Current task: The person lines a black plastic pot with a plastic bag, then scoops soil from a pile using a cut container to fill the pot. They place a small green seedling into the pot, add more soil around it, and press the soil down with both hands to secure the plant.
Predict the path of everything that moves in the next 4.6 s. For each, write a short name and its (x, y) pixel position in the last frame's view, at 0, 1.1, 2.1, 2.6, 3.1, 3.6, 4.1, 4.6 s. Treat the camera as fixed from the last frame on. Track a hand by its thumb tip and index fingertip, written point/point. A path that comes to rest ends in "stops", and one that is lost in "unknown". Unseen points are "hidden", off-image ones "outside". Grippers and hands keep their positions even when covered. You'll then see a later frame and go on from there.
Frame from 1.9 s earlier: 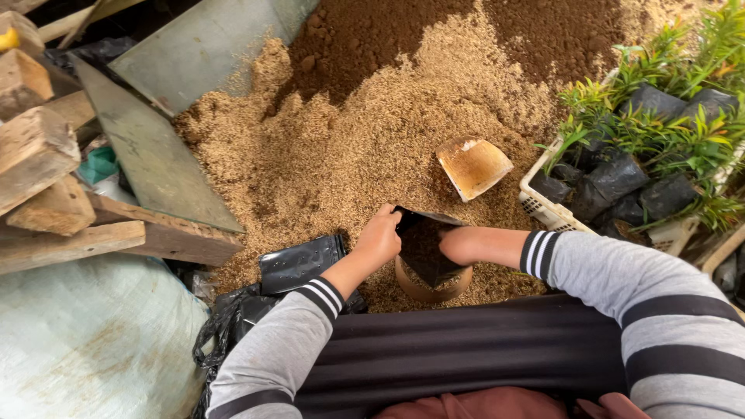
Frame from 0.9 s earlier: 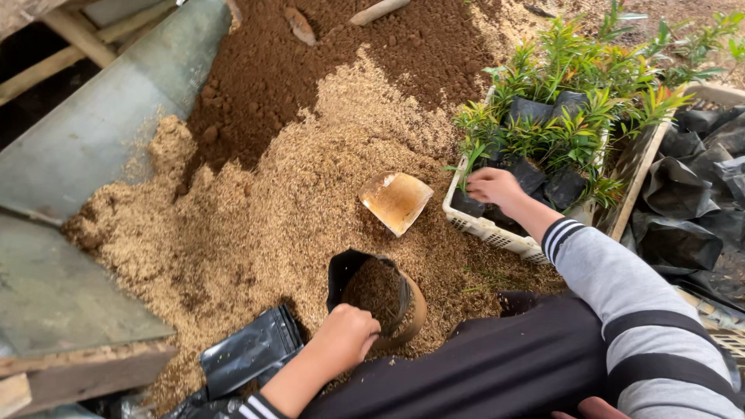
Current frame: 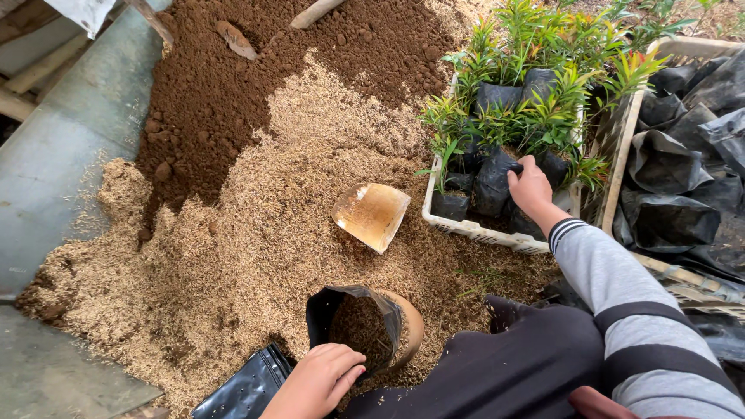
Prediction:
large black plastic planting bag: (353, 328) (375, 392) (359, 396) stops
narrow-leaved green seedling with root ball: (554, 122) (389, 71) (241, 205) (229, 224) (250, 204) (265, 200) (303, 203) (299, 191)
small black nursery bag: (545, 170) (379, 182) (296, 281) (302, 283) (318, 281) (320, 279) (338, 291) (341, 287)
broad-leaved green weed sprig: hidden (400, 115) (289, 270) (288, 222) (285, 224) (304, 193) (286, 254) (280, 238)
left hand: (360, 373)/(360, 364) (371, 281)/(337, 245) (336, 296)/(268, 282) (342, 293)/(278, 277) (355, 306)/(295, 269) (357, 306)/(291, 267) (368, 320)/(308, 266) (372, 321)/(313, 265)
right hand: (506, 169)/(519, 161) (403, 170)/(413, 166) (304, 248)/(299, 241) (304, 222)/(305, 216) (315, 248)/(310, 225) (316, 210)/(318, 202) (330, 265)/(314, 251) (323, 249)/(328, 248)

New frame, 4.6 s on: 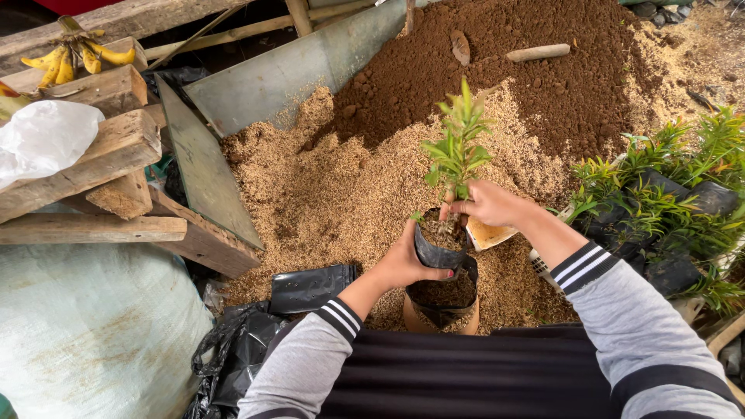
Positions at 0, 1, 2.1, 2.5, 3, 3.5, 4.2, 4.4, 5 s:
narrow-leaved green seedling with root ball: (458, 157) (489, 162) (394, 139) (391, 144) (372, 222) (369, 226) (362, 232) stops
small black nursery bag: (440, 242) (440, 244) (407, 221) (443, 218) (429, 207) (417, 210) (406, 214) stops
broad-leaved green weed sprig: (449, 166) (451, 175) (428, 286) stops
left hand: (451, 277)/(427, 217) (448, 281)/(426, 214) (427, 251)/(394, 197) (453, 231)/(417, 184) (392, 191)/(422, 188) (381, 202)/(413, 195) (367, 211)/(392, 192) stops
right hand: (445, 208)/(445, 212) (463, 193)/(464, 191) (440, 242)/(426, 238) (465, 193)/(435, 207) (426, 230)/(451, 187) (418, 230)/(436, 185) (404, 224)/(417, 185) (410, 224)/(420, 187) (414, 204)/(417, 194)

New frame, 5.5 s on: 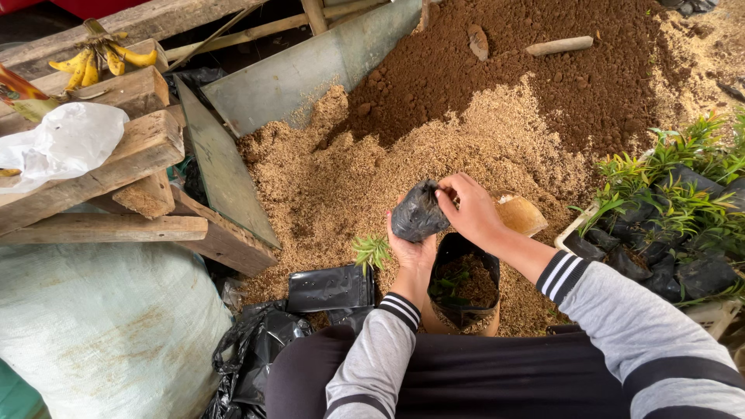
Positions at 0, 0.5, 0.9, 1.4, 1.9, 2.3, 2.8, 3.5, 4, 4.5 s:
narrow-leaved green seedling with root ball: (376, 248) (381, 242) (394, 244) (405, 227) (408, 228) (399, 250) (433, 232) (457, 270) (453, 261) (452, 245)
small black nursery bag: (420, 212) (420, 210) (429, 198) (601, 204) hidden hidden hidden hidden hidden hidden
left hand: (387, 213)/(403, 194) (385, 213)/(418, 193) (384, 217)/(413, 203) (385, 215)/(413, 204) (396, 211)/(428, 202) (404, 230)/(427, 230) (449, 257)/(446, 250) (463, 285)/(461, 272) (454, 276)/(457, 279) (437, 296)/(438, 296)
right hand: (438, 196)/(440, 193) (438, 186)/(439, 185) (445, 168)/(450, 169) (659, 180)/(664, 185) (688, 321)/(683, 306) (455, 232)/(453, 225) (473, 271)/(459, 258) (468, 294)/(455, 274) (471, 281)/(480, 275) (496, 292)/(487, 299)

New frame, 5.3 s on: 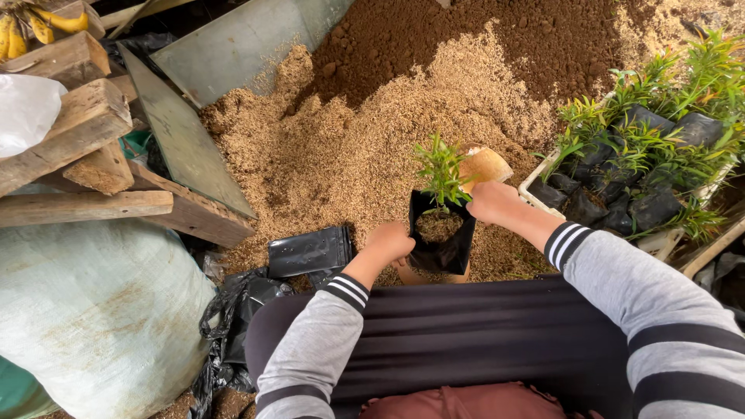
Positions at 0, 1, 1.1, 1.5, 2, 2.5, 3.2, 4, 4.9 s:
narrow-leaved green seedling with root ball: (440, 186) (413, 220) (420, 223) (439, 213) (407, 239) (413, 208) (453, 217) (442, 210) (434, 215)
left hand: (405, 242)/(403, 257) (399, 231)/(395, 243) (401, 232)/(395, 244) (401, 232)/(394, 246) (398, 224)/(391, 223) (396, 218)/(393, 213) (403, 231)/(417, 204) (419, 263)/(424, 265) (384, 216)/(379, 222)
right hand: (472, 205)/(485, 215) (476, 215)/(475, 213) (479, 216)/(478, 213) (448, 213)/(447, 214) (443, 244)/(419, 230) (447, 249)/(433, 227) (441, 247)/(424, 226) (481, 253)/(468, 238) (483, 187)/(486, 194)

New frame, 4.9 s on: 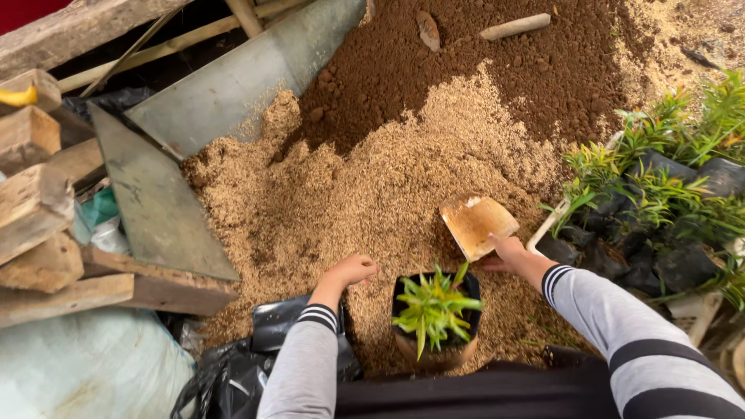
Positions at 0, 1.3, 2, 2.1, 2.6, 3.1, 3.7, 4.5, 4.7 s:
stained cut plastic container scoop: (478, 226) (480, 192) (465, 239) (467, 240) (475, 230) (517, 220) (518, 231) (481, 232) (477, 232)
left hand: (380, 268)/(375, 275) (386, 239)/(380, 232) (401, 237)/(390, 237) (407, 230)/(402, 232) (418, 209)/(420, 219) (384, 256)/(389, 256) (429, 257)/(435, 248) (411, 255)/(416, 240) (407, 252)/(415, 239)
right hand: (486, 232)/(490, 238) (481, 217)/(497, 180) (470, 237)/(477, 231) (469, 232)/(475, 233) (497, 213)/(481, 225) (542, 193)/(517, 199) (535, 202)/(521, 219) (482, 212)/(493, 202) (479, 212)/(493, 203)

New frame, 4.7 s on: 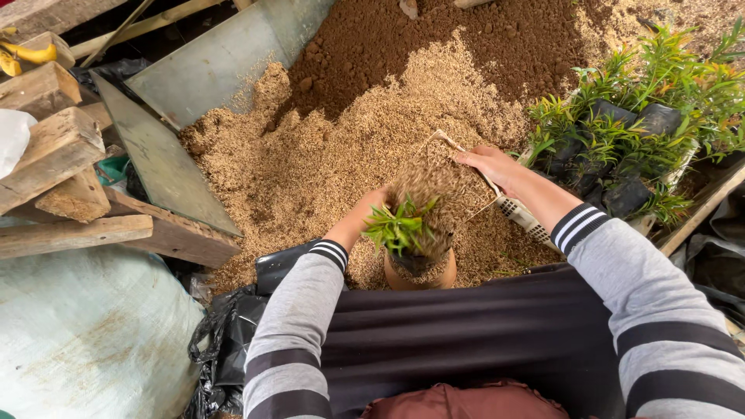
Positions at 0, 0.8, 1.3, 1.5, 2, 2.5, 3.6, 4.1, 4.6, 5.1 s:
stained cut plastic container scoop: (455, 179) (464, 186) (457, 184) (447, 182) (426, 185) (477, 141) (463, 174) (430, 197) (454, 173) (490, 164)
left hand: (395, 204)/(401, 194) (399, 210)/(409, 194) (395, 219)/(395, 213) (393, 240)/(392, 233) (392, 234)/(382, 222) (385, 232)/(384, 228) (380, 205)/(359, 209) (396, 185)/(398, 198) (396, 194)/(390, 178) (383, 240)/(388, 230)
right hand: (456, 158)/(469, 155) (467, 162)/(481, 159) (454, 161)/(469, 151) (448, 165)/(450, 148) (424, 181)/(417, 152) (489, 134)/(507, 120) (461, 187)/(473, 157) (441, 191)/(456, 179) (470, 164)/(468, 171) (514, 144)/(500, 155)

